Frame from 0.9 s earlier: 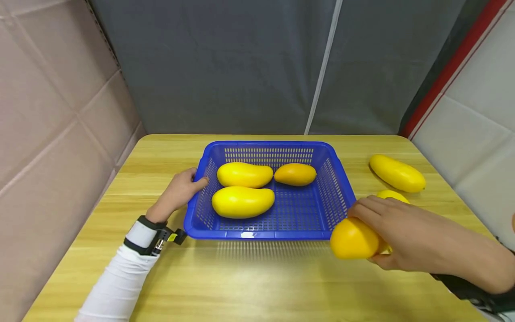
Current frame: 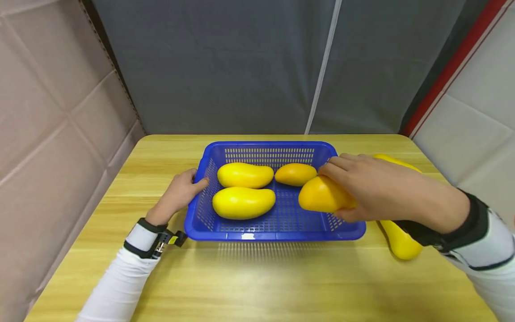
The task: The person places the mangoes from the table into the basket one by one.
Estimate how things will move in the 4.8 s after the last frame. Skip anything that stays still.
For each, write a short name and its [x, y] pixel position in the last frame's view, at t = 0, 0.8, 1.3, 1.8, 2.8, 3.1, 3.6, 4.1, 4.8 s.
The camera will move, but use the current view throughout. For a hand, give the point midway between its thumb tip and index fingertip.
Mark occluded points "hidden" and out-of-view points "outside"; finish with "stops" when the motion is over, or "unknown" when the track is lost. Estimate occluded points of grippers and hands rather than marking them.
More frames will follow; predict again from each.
small orange mango: [327, 194] [304, 187] [299, 191] stops
right hand: [328, 197] [304, 189] [300, 194] [297, 195] [296, 197] [296, 196] [295, 194] [294, 197] [310, 173]

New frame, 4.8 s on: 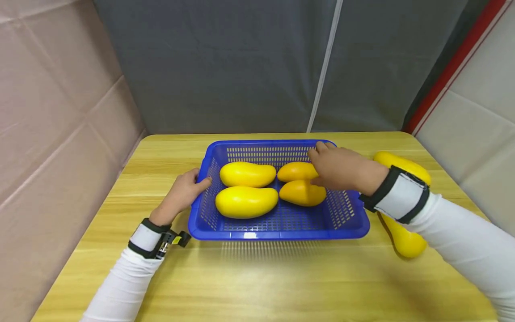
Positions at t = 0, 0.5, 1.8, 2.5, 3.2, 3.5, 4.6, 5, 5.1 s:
large yellow mango: [403, 230] [403, 230] [403, 230] [403, 230] [397, 220] [397, 219] [386, 172] [357, 175] [349, 176]
right hand: [313, 171] [338, 164] [394, 182] [406, 205] [389, 196] [386, 198] [369, 158] [337, 163] [330, 165]

